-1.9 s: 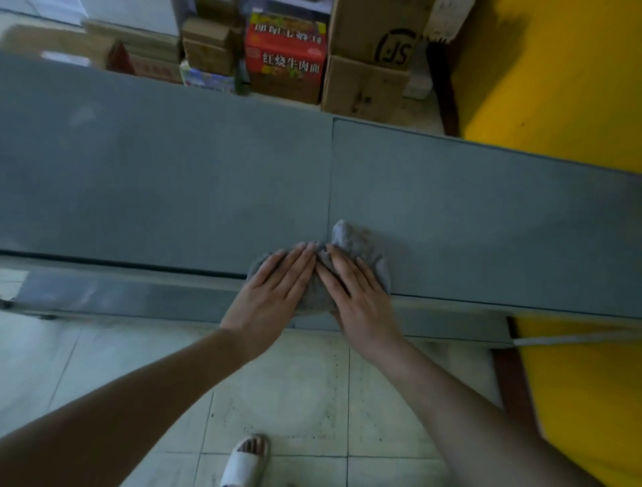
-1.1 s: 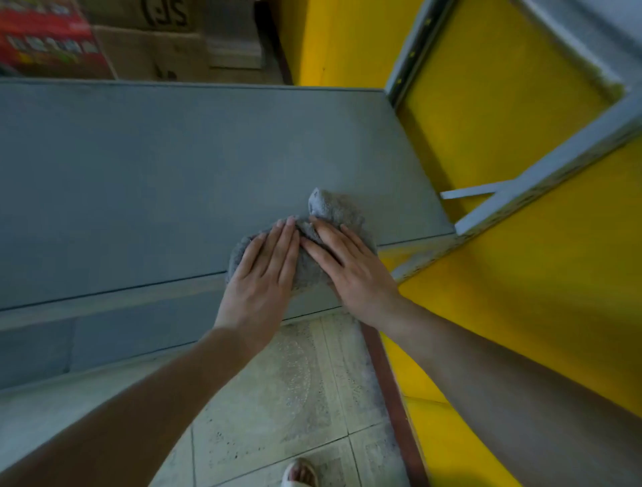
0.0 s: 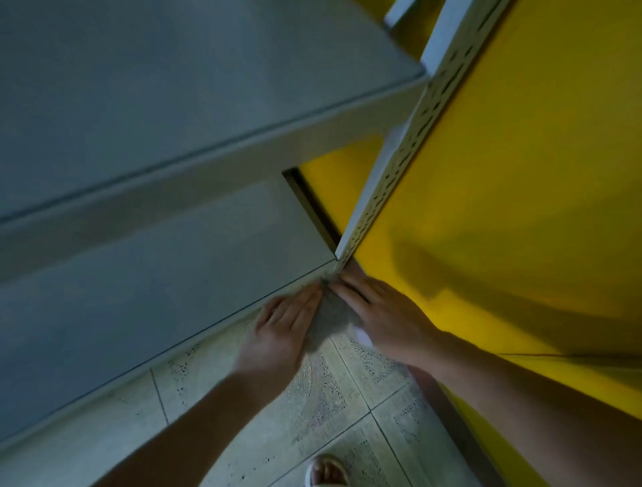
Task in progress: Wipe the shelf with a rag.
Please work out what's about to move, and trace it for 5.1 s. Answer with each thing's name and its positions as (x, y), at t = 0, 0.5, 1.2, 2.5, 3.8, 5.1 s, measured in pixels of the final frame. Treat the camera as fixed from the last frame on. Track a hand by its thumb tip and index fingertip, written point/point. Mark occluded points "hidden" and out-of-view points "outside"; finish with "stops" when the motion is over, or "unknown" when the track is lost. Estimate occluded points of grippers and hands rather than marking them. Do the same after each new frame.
gray rag: (331, 313) (299, 268) (304, 262) outside outside hidden
left hand: (310, 349)/(318, 292) (300, 287)/(291, 255) (298, 287)/(285, 257) outside outside unknown
right hand: (355, 323)/(332, 281) (310, 279)/(304, 245) (319, 270)/(317, 241) outside outside unknown

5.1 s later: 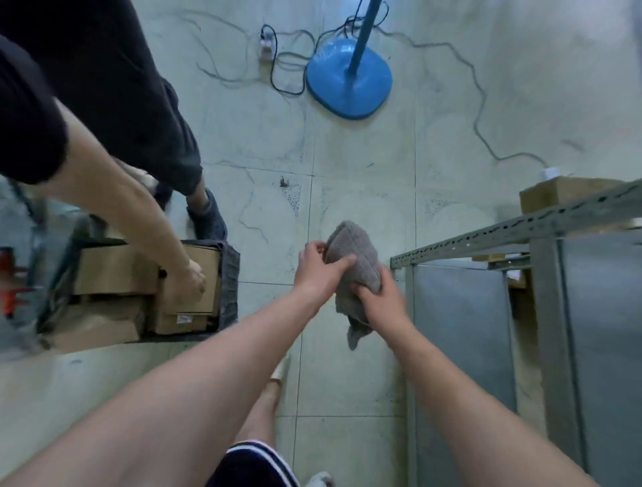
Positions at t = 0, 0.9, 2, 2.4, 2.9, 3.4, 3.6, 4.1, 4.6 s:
gray rag: (353, 273) outside outside outside outside outside outside outside outside
left hand: (356, 256)/(329, 247) outside outside outside outside outside outside outside outside
right hand: (359, 286)/(362, 261) outside outside outside outside outside outside outside outside

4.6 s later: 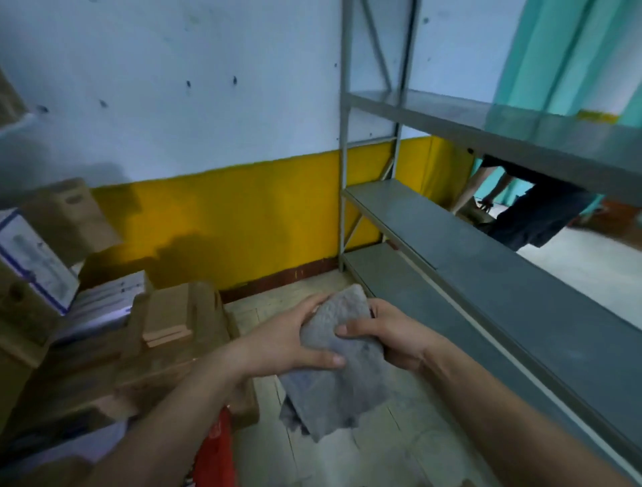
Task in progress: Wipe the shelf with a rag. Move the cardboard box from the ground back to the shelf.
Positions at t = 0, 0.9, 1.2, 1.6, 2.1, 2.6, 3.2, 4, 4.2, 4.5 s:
gray rag: (333, 363) (392, 139) (437, 121) (498, 80) (511, 121) (504, 122) (485, 110) hidden hidden hidden
left hand: (347, 363)/(339, 292) (392, 132)/(403, 117) (421, 132)/(439, 119) (486, 81)/(500, 63) (486, 134)/(511, 114) (480, 133)/(504, 119) (479, 160)/(478, 160) (392, 305)/(389, 310) (412, 318)/(410, 324) (487, 402)/(489, 410)
right hand: (337, 333)/(326, 319) (402, 141)/(409, 123) (450, 117)/(454, 107) (523, 89)/(528, 73) (555, 134)/(547, 115) (564, 134)/(551, 124) (498, 202)/(500, 190) (322, 344)/(332, 344) (353, 367)/(363, 363) (438, 464)/(446, 459)

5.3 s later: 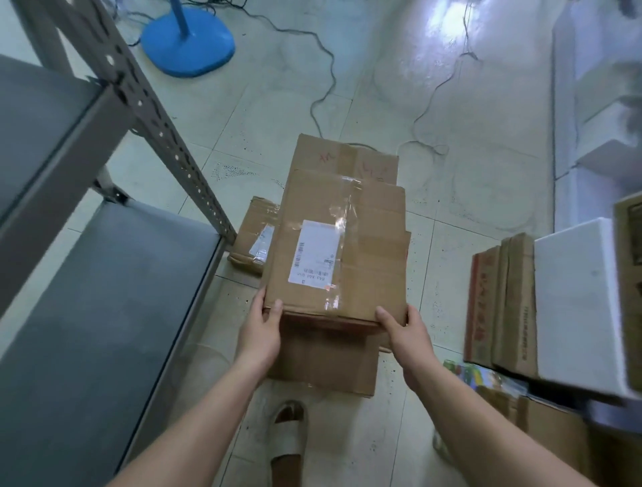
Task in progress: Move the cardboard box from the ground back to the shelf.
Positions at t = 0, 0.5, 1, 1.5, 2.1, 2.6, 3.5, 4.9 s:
red-sided cardboard box with white label: (339, 249) (270, 414) outside outside outside outside outside outside
long taped cardboard box: (326, 353) (326, 353) (326, 353) (326, 353) (326, 353) (326, 353) (326, 353) (330, 256)
left hand: (277, 298)/(265, 283) outside outside unknown
right hand: (377, 305)/(395, 301) outside/(373, 471) outside outside outside outside outside (366, 336)/(374, 333)

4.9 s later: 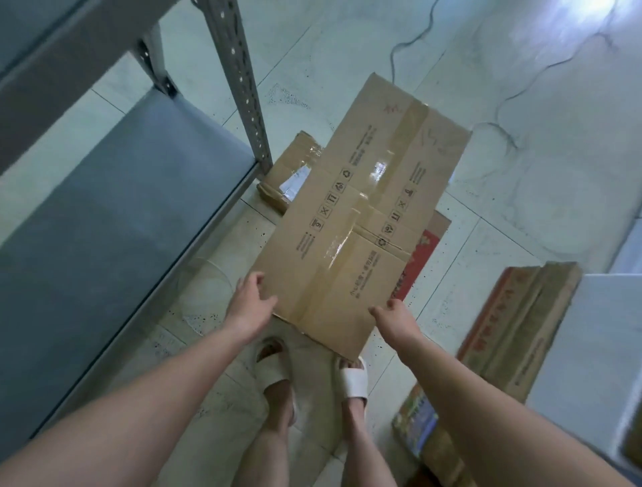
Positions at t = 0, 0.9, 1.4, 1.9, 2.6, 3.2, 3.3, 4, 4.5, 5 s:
long taped cardboard box: (359, 216) (360, 253) (321, 328) (169, 412) outside outside outside outside outside outside
left hand: (277, 296)/(264, 276) (279, 303)/(252, 291) outside/(154, 448) outside outside outside/(4, 480) outside outside outside outside
right hand: (368, 305)/(377, 305) (383, 312)/(410, 313) (346, 468)/(389, 457) outside outside outside outside outside outside outside

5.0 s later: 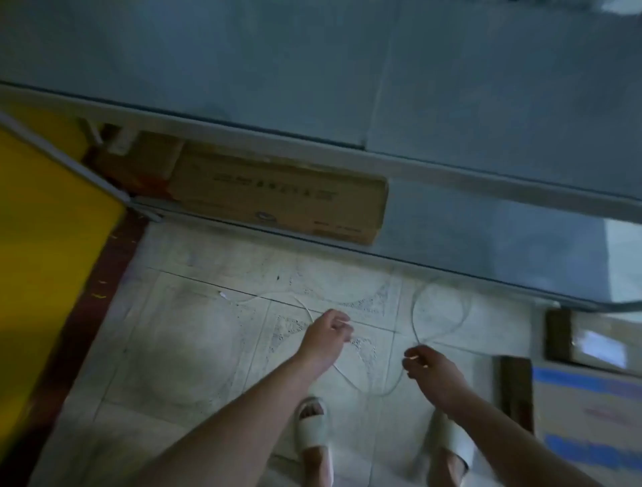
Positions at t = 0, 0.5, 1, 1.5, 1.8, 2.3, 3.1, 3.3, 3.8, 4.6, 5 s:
noodle carton with blue and red print: (582, 417) (582, 417) (582, 417) (582, 417) (582, 417) (596, 446) outside (612, 407) (502, 264) (483, 239) (520, 253)
white charging cable: (416, 336) (416, 336) (416, 336) (526, 484) outside (462, 410) stops
left hand: (349, 330)/(352, 324) (519, 439)/(521, 439) outside (574, 448)/(575, 449) (555, 422)/(558, 422) (563, 397)/(548, 369) (594, 410)/(556, 385) (541, 385)/(515, 373) (434, 280)/(421, 273) (419, 269)/(413, 247) (525, 324)/(531, 323)
right hand: (403, 365)/(402, 361) outside outside (568, 469)/(560, 463) outside outside outside outside (569, 309)/(571, 300) (522, 288)/(539, 281) (608, 359)/(600, 359)

